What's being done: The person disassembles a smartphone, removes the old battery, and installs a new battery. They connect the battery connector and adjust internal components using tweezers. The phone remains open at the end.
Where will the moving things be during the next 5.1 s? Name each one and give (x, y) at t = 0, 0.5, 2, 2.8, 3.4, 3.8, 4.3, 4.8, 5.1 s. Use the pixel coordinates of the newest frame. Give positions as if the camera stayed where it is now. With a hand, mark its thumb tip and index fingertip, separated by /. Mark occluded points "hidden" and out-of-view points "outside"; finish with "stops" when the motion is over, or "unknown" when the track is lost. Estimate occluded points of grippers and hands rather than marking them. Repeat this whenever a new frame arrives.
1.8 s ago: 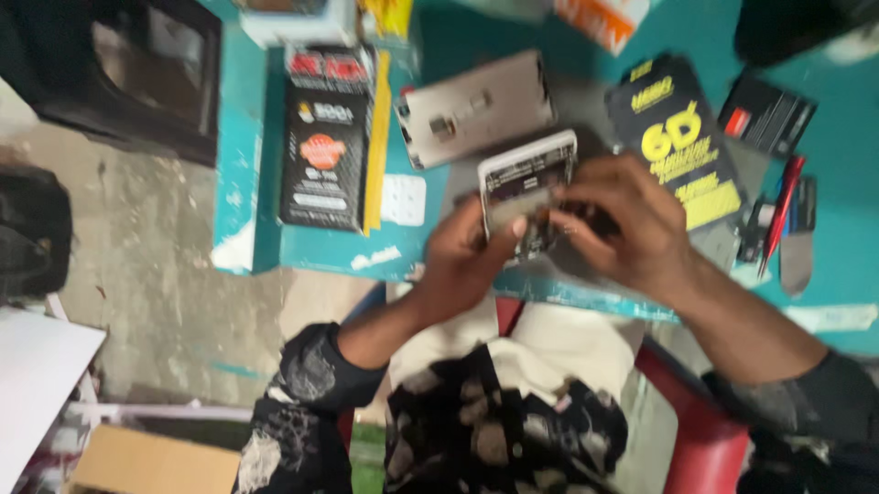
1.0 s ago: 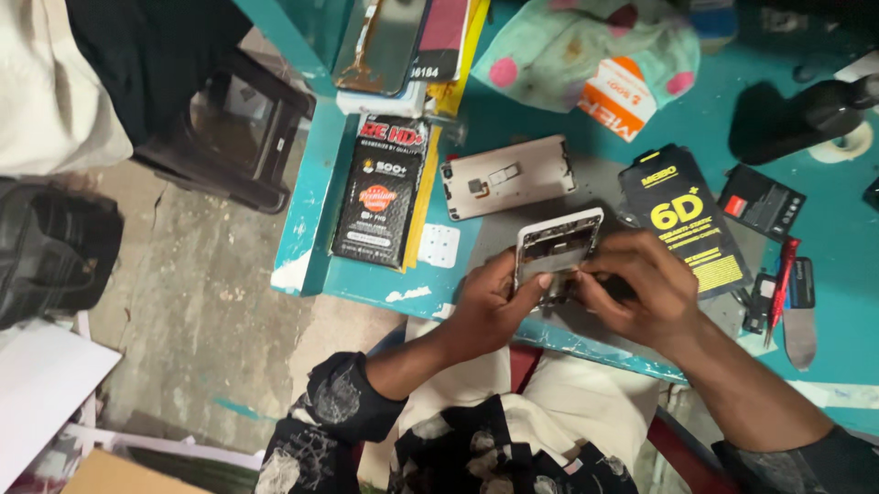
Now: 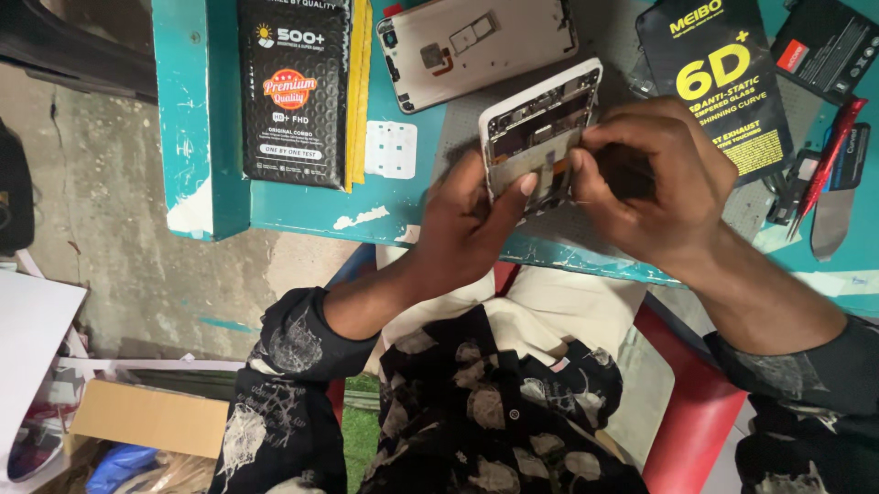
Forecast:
opened white smartphone: (538, 143) (536, 141) (551, 152) (552, 154) (558, 154) (559, 176) (550, 160) (543, 152) (544, 145)
left hand: (527, 183)/(528, 159) (526, 183)/(533, 151) (532, 190)/(535, 160) (532, 196)/(536, 166) (530, 194)/(530, 162) (535, 210)/(550, 155) (529, 200)/(530, 165) (527, 189)/(525, 171) (526, 185)/(522, 165)
right hand: (574, 149)/(603, 125) (569, 152)/(583, 122) (559, 167)/(599, 151) (579, 148)/(614, 138) (594, 168)/(613, 163) (601, 169)/(618, 166) (567, 162)/(602, 147) (581, 157)/(605, 143) (589, 166)/(613, 160)

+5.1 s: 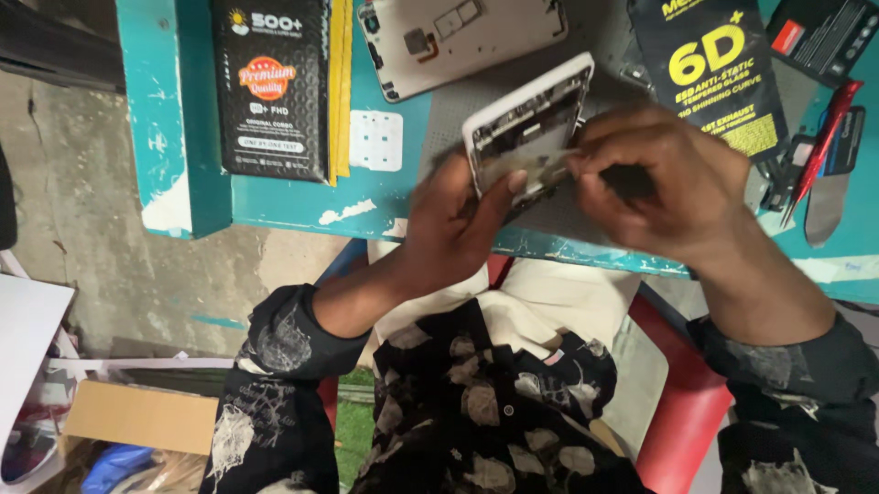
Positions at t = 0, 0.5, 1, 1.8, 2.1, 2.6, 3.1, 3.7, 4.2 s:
opened white smartphone: (529, 137) (524, 130) (515, 124) (500, 125) (496, 123) (494, 114) (496, 114) (491, 117) (493, 122)
left hand: (512, 180)/(508, 159) (514, 174)/(518, 148) (508, 166)/(512, 136) (499, 165)/(493, 113) (494, 170)/(491, 110) (489, 164)/(484, 103) (473, 159)/(485, 101) (477, 152)/(484, 95) (493, 157)/(489, 100)
right hand: (575, 159)/(599, 152) (589, 146)/(562, 137) (546, 157)/(565, 126) (552, 153)/(547, 108) (558, 159)/(547, 101) (562, 155)/(553, 119) (554, 150)/(545, 109) (535, 167)/(529, 118) (539, 164)/(526, 137)

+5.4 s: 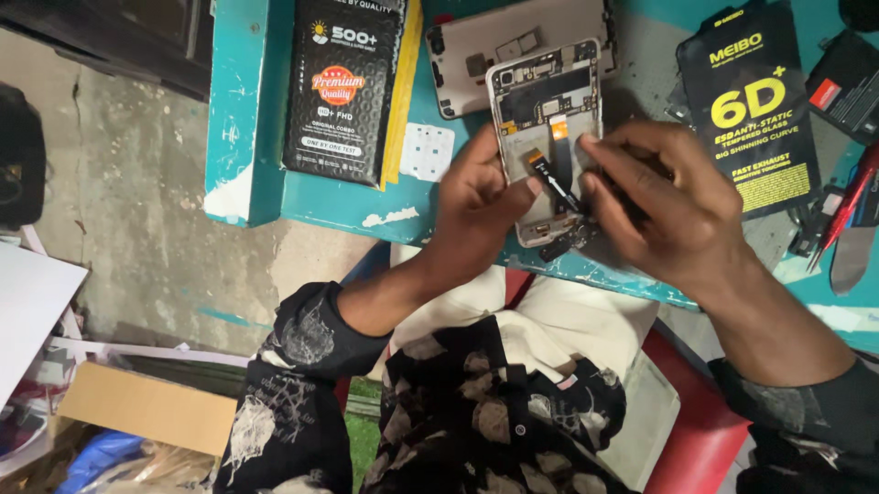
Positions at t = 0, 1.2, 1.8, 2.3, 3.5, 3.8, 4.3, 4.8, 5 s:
opened white smartphone: (549, 143) (490, 115) (503, 110) (505, 114) (517, 123) stops
left hand: (538, 181)/(541, 121) (507, 158)/(474, 99) (518, 160)/(480, 93) (517, 159)/(488, 95) (525, 169)/(505, 105) stops
right hand: (591, 174)/(589, 136) (562, 240)/(609, 128) (549, 227)/(601, 146) (544, 226)/(584, 160) (586, 203)/(563, 188) (580, 206)/(557, 198) (585, 212)/(554, 196) (587, 190)/(591, 191) (590, 197)/(581, 196)

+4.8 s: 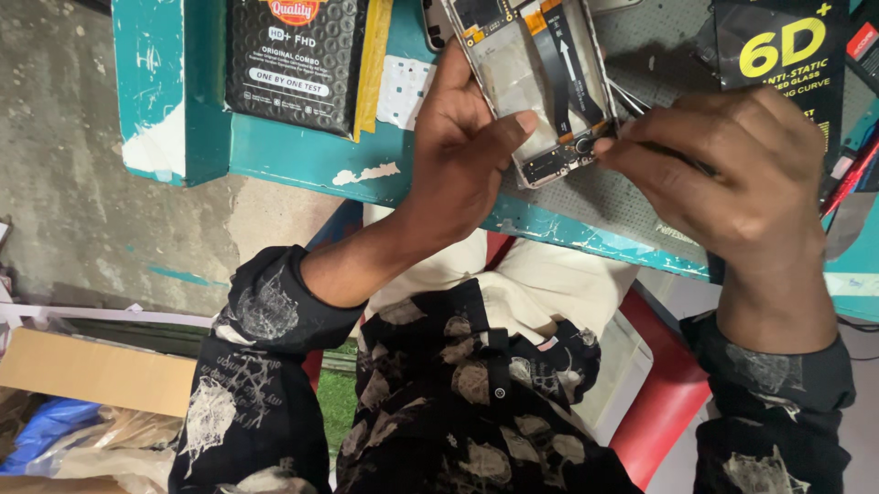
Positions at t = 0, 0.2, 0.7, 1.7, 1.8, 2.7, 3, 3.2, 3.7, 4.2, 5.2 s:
opened white smartphone: (529, 71) (529, 70) (553, 75) (580, 85) (579, 85) (593, 89) (590, 94) (592, 93) (595, 96) (598, 105) (574, 101)
left hand: (529, 125)/(513, 40) (528, 124)/(510, 34) (540, 134)/(539, 57) (533, 118)/(564, 69) (535, 121)/(566, 71) (546, 155)/(576, 72) (536, 160)/(569, 102) (549, 150)/(574, 82) (548, 156)/(580, 86) (549, 167)/(583, 78) (553, 123)/(572, 61)
right hand: (607, 153)/(611, 154) (609, 161)/(600, 160) (594, 169)/(626, 133) (544, 234)/(554, 172) (542, 233)/(551, 172) (550, 219)/(555, 161) (549, 218)/(561, 172) (548, 223)/(567, 172) (548, 222)/(564, 166) (542, 223)/(565, 155) (764, 125)/(815, 90)

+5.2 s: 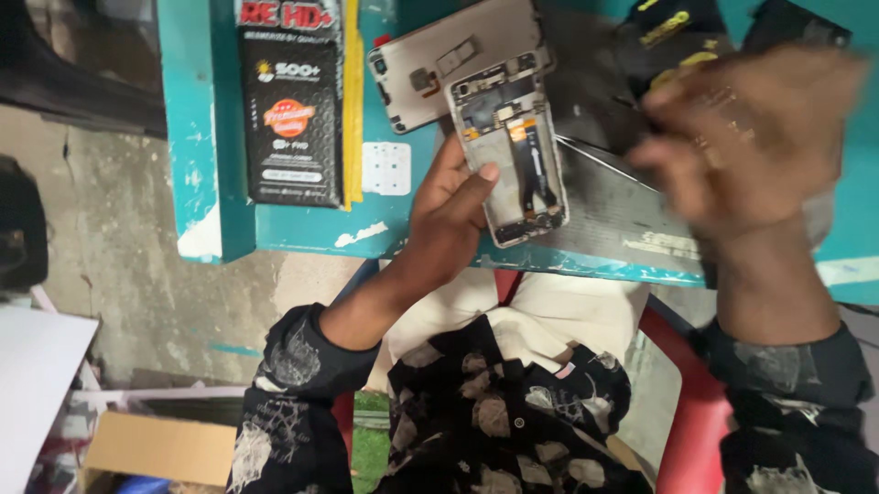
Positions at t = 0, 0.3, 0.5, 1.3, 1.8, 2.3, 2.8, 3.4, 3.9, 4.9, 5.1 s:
black battery with red label: (797, 27) (797, 27) (782, 45) (757, 66) (615, 145) (605, 128) (668, 154) (646, 140) (664, 75) (744, 80) (737, 82)
left hand: (494, 170)/(502, 122) (492, 164)/(503, 119) (495, 167)/(505, 117) (503, 169)/(509, 124) (515, 181)/(513, 124) (510, 172)/(518, 120) (506, 174)/(516, 139) (501, 172)/(512, 135) (505, 176)/(516, 137) (499, 170)/(506, 125) (499, 169)/(506, 124)
right hand: (638, 149)/(667, 117) (784, 81)/(829, 47) (769, 86)/(812, 38) (757, 69)/(810, 27) (621, 151)/(641, 96) (617, 125)/(625, 98) (650, 168)/(693, 165) (646, 127)/(678, 117) (670, 81)/(686, 51) outside/(673, 35) outside/(665, 40)

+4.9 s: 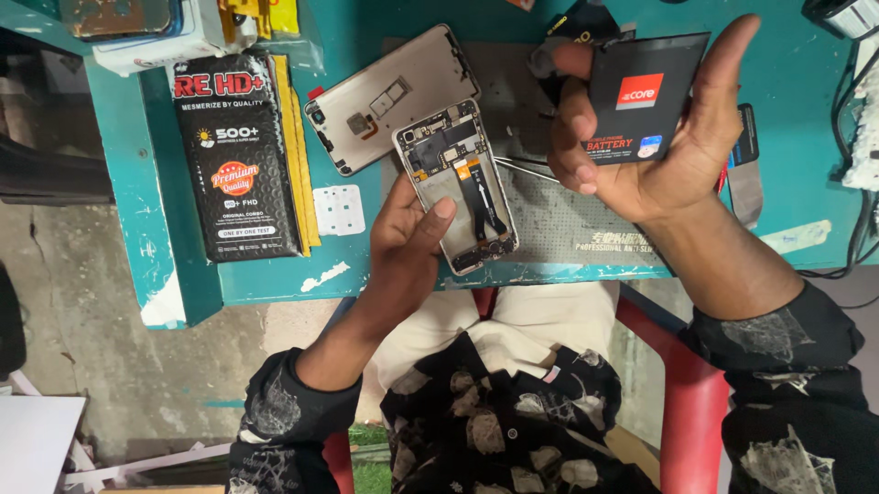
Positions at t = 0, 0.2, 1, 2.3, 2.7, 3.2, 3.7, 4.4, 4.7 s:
opened white smartphone: (456, 187) (455, 186) (456, 189) (457, 192) (457, 190) (458, 191) (465, 199) stops
black battery with red label: (643, 99) (638, 100) (630, 97) (621, 102) (618, 108) (614, 126) (579, 138) (573, 166) (569, 194)
left hand: (446, 205)/(448, 160) (446, 204)/(448, 159) (453, 210)/(449, 161) (453, 211)/(451, 159) (454, 218)/(451, 158) stops
right hand: (764, 31)/(571, 68) (769, 27)/(566, 73) (744, 31)/(591, 39) (739, 34)/(567, 71) (738, 44)/(563, 70) (726, 99)/(563, 58) (577, 145)/(593, 73) (545, 158)/(581, 140) (551, 175)/(606, 179)

